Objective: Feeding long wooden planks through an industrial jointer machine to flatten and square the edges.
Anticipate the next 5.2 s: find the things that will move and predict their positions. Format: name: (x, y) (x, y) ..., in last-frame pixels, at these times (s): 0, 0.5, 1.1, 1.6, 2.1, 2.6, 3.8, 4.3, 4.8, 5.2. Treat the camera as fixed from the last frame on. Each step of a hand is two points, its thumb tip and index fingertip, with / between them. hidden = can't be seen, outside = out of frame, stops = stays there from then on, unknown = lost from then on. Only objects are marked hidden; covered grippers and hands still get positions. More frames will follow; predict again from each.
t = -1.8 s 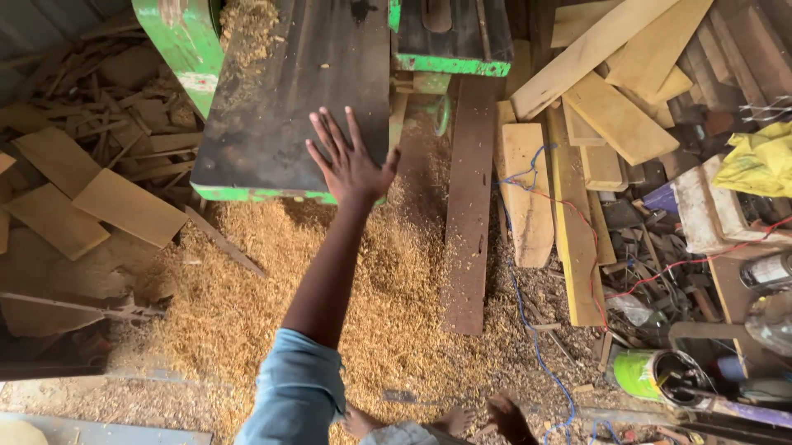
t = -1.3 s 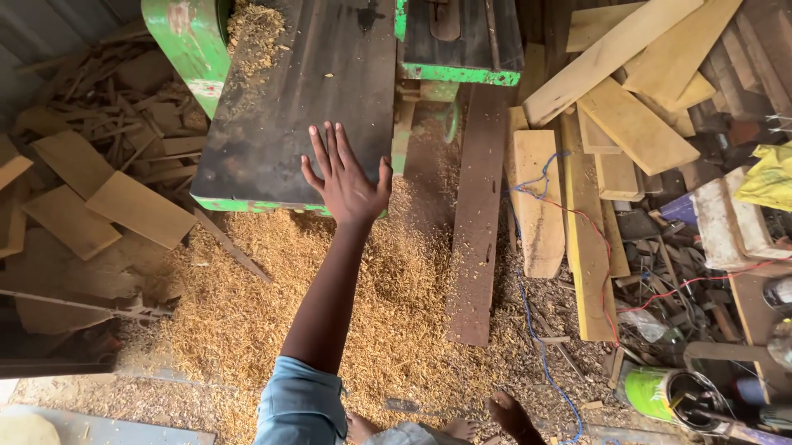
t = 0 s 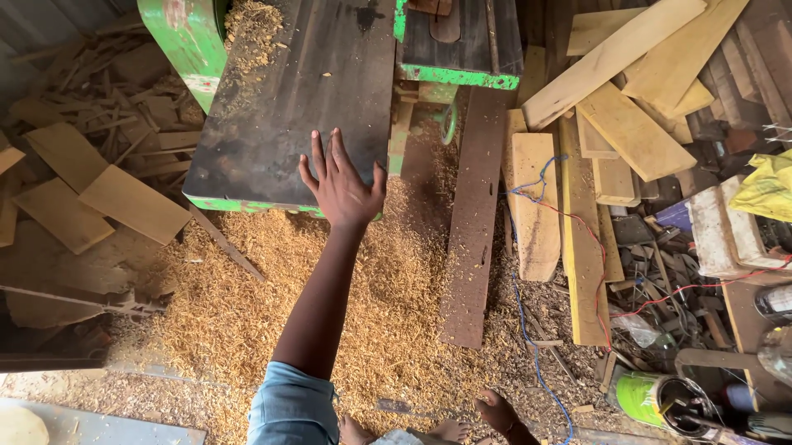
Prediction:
left hand: (374, 165)/(332, 131) (372, 161)/(335, 132) (372, 163)/(333, 133) (361, 165)/(327, 136) (360, 167)/(330, 136) (361, 163)/(334, 137) (358, 155)/(340, 135) (360, 155)/(343, 140) (368, 155)/(351, 143) (367, 153)/(352, 144)
right hand: (472, 397)/(479, 391) (466, 394)/(471, 387) (446, 299)/(446, 283) (440, 94)/(452, 70) (415, 64)/(440, 26) (406, 74)/(441, 33) (398, 96)/(433, 51) (447, 53)/(455, 68) (440, 45)/(435, 56) (442, 56)/(439, 62)

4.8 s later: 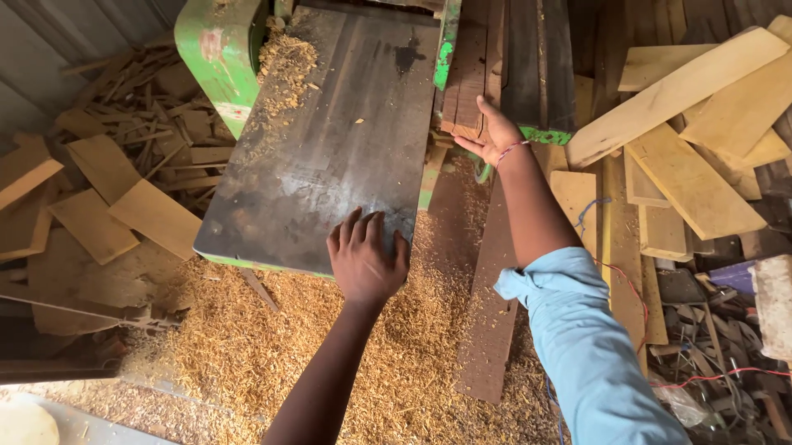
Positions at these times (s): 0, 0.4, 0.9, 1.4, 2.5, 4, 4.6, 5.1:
wide reddish-brown plank with holes: (467, 68) (467, 69) (469, 76) (468, 84) (461, 115) (462, 101) (456, 120) (452, 132)
narrow reddish-brown wood strip: (494, 68) (495, 69) (498, 76) (496, 86) (489, 117) (489, 104) (484, 123) (479, 135)
left hand: (393, 231)/(376, 213) (393, 228)/(376, 213) (392, 223)/(379, 208) (388, 215)/(379, 204) (388, 199)/(381, 185) (384, 192)/(380, 180) (383, 188)/(370, 164) (381, 189)/(367, 163)
right hand: (478, 96)/(470, 102) (479, 107)/(474, 109) (481, 116)/(475, 116) (479, 134)/(476, 132) (475, 173)/(465, 173) (462, 181)/(464, 182) (476, 158)/(478, 192) (475, 180)/(466, 187)

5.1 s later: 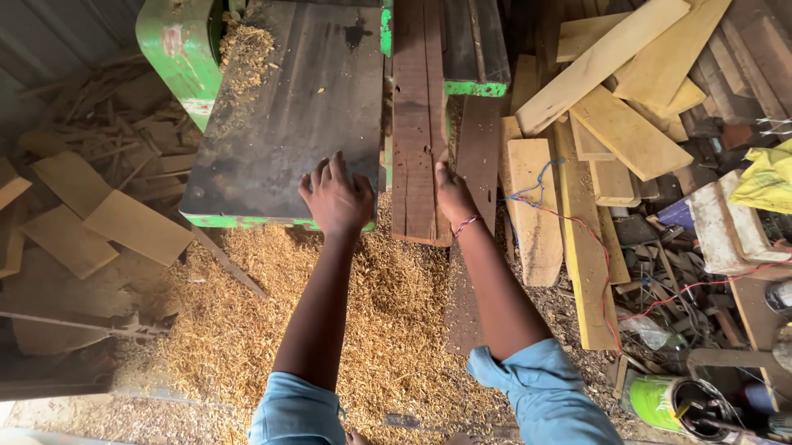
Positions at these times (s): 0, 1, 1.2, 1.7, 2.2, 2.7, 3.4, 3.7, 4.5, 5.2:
wide reddish-brown plank with holes: (412, 117) (410, 130) (408, 133) (415, 130) (413, 132) (410, 128) (408, 152) (409, 164) (411, 179) (411, 185)
narrow reddish-brown wood strip: (437, 117) (434, 131) (433, 134) (439, 131) (439, 134) (436, 129) (436, 153) (435, 165) (437, 177) (439, 183)
left hand: (352, 176)/(336, 153) (349, 175)/(332, 154) (359, 179)/(330, 153) (415, 217)/(384, 214) (418, 218)/(391, 222) (413, 226)/(392, 229) (403, 259)/(383, 259) (411, 273)/(390, 268) (412, 273)/(394, 267) (412, 277)/(388, 265)
right hand: (439, 162)/(432, 171) (438, 199)/(427, 216) (435, 198)/(432, 223) (439, 206)/(431, 222) (441, 201)/(444, 188) (439, 206)/(438, 200) (433, 243)/(430, 231) (438, 248)/(438, 234) (444, 252)/(441, 240) (445, 255)/(439, 244)

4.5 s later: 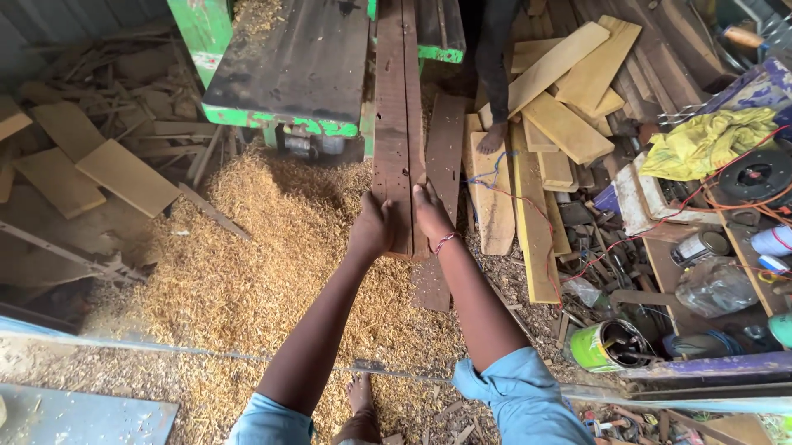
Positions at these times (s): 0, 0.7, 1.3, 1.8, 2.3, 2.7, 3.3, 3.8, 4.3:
wide reddish-brown plank with holes: (392, 116) (392, 120) (387, 138) (381, 159) (381, 180) (381, 217) (372, 304) (376, 334) (377, 357)
narrow reddish-brown wood strip: (415, 116) (415, 120) (412, 139) (407, 159) (410, 178) (414, 217) (453, 302) (467, 292) (454, 333)
left hand: (387, 200)/(372, 198) (386, 202)/(366, 195) (379, 234)/(361, 225) (375, 272)/(358, 258) (377, 306)/(358, 286) (386, 364)/(367, 337) outside outside outside
right hand: (416, 184)/(417, 180) (417, 185)/(414, 181) (414, 216)/(411, 206) (411, 249)/(411, 239) (415, 277)/(417, 258) (424, 331)/(422, 304) (491, 439)/outside outside outside/(516, 437)

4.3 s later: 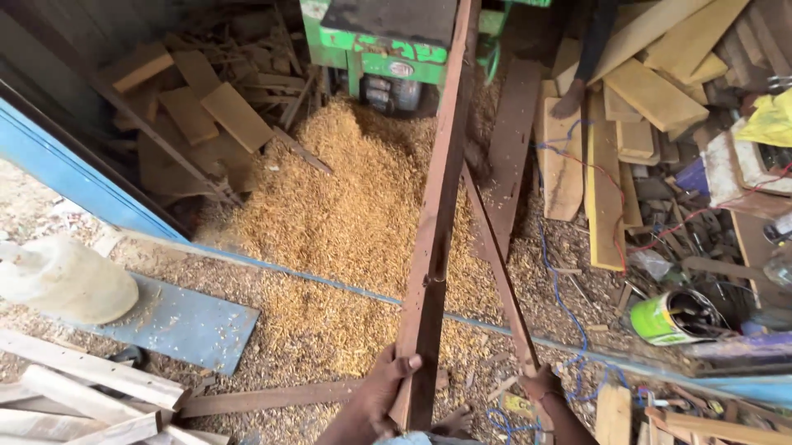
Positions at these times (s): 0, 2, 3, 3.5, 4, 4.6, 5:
wide reddish-brown plank with holes: (439, 204) (539, 153) (399, 240) outside outside outside outside
narrow reddish-brown wood strip: (497, 266) (454, 277) stops
left hand: (426, 362)/(413, 347) (473, 217)/(549, 228) (366, 432)/outside unknown
right hand: (516, 377)/(539, 367) (521, 435)/(523, 430) (385, 258)/(382, 268) outside outside outside unknown

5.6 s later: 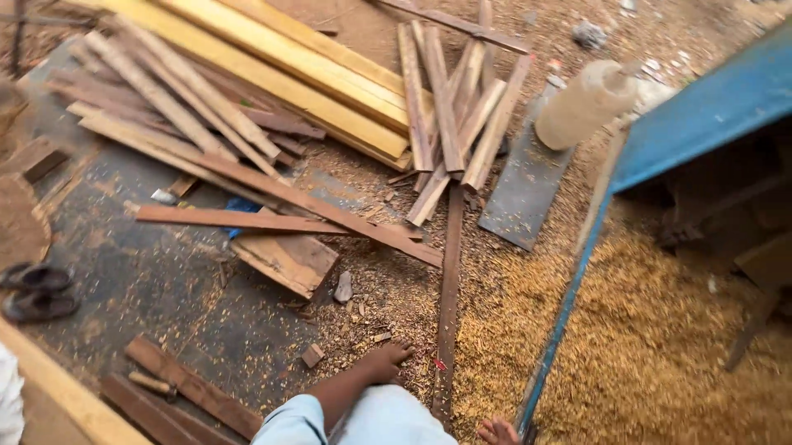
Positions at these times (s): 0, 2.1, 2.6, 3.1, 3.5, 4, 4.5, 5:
left hand: (403, 377)/(412, 346) outside outside outside outside outside outside outside
right hand: (503, 417)/(498, 416) outside unknown

